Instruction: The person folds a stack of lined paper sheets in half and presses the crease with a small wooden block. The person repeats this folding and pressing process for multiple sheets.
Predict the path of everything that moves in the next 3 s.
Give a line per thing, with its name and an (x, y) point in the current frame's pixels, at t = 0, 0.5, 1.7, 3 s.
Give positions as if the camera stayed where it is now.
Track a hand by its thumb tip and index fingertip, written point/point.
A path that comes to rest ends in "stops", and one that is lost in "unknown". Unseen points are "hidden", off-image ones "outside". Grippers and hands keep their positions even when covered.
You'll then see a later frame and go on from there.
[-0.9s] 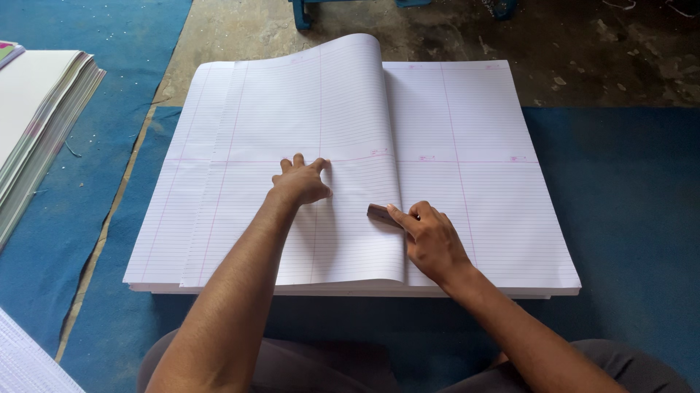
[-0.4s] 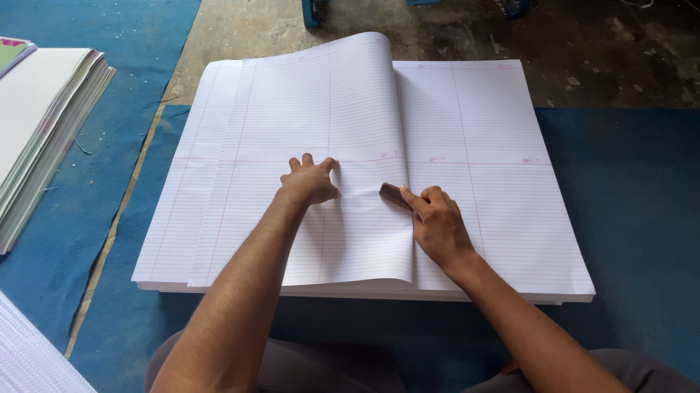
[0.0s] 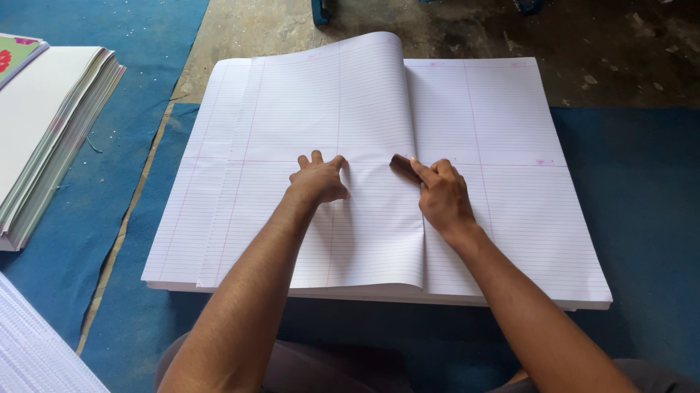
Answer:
small wooden block: (406, 168) (407, 141) (406, 77) (409, 75)
left hand: (346, 199)/(344, 161) (345, 199)/(347, 157) (343, 195)/(347, 159) (335, 188)/(347, 157)
right hand: (426, 181)/(412, 159) (422, 156)/(415, 132) (418, 90)/(415, 69) (420, 87)/(418, 66)

